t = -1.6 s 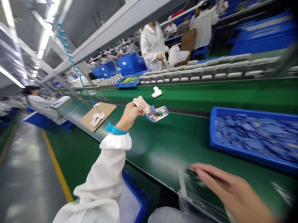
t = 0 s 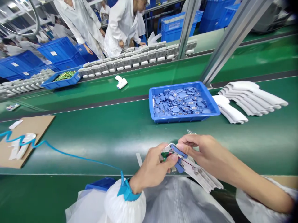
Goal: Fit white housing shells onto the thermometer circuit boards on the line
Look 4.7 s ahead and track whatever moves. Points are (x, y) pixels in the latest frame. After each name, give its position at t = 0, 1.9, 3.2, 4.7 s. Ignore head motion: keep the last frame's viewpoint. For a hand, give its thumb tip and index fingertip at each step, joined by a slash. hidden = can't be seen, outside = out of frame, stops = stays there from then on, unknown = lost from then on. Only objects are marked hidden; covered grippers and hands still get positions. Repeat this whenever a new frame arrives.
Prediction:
thermometer half-shell with circuit board: (186, 166) (163, 142) (162, 157) (151, 145)
white housing shell: (228, 108) hidden (157, 154) (148, 142)
left hand: (179, 154)/(176, 158) (156, 134)/(162, 138) (174, 161)/(167, 147) (148, 146)/(143, 136)

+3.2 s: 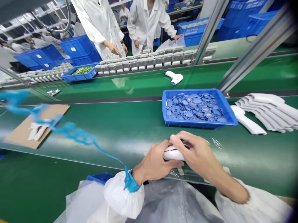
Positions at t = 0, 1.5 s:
thermometer half-shell with circuit board: (173, 158) (161, 146)
white housing shell: (174, 152) (162, 141)
left hand: (185, 164)/(179, 149) (157, 146)/(154, 135)
right hand: (173, 138)/(173, 146) (187, 112)/(186, 111)

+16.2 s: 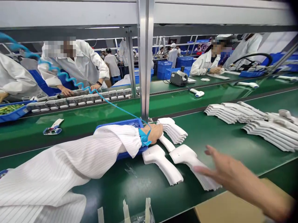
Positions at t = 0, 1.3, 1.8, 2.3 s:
thermometer half-shell with circuit board: (54, 129) (54, 129) (69, 124) (89, 121)
stack of white housing shells: (193, 165) hidden hidden (187, 155)
stack of white housing shells: (162, 163) (172, 166) (163, 162) (163, 162)
left hand: (155, 135)/(159, 130) (155, 152)/(155, 148) (85, 116)/(80, 119) (96, 115)/(93, 116)

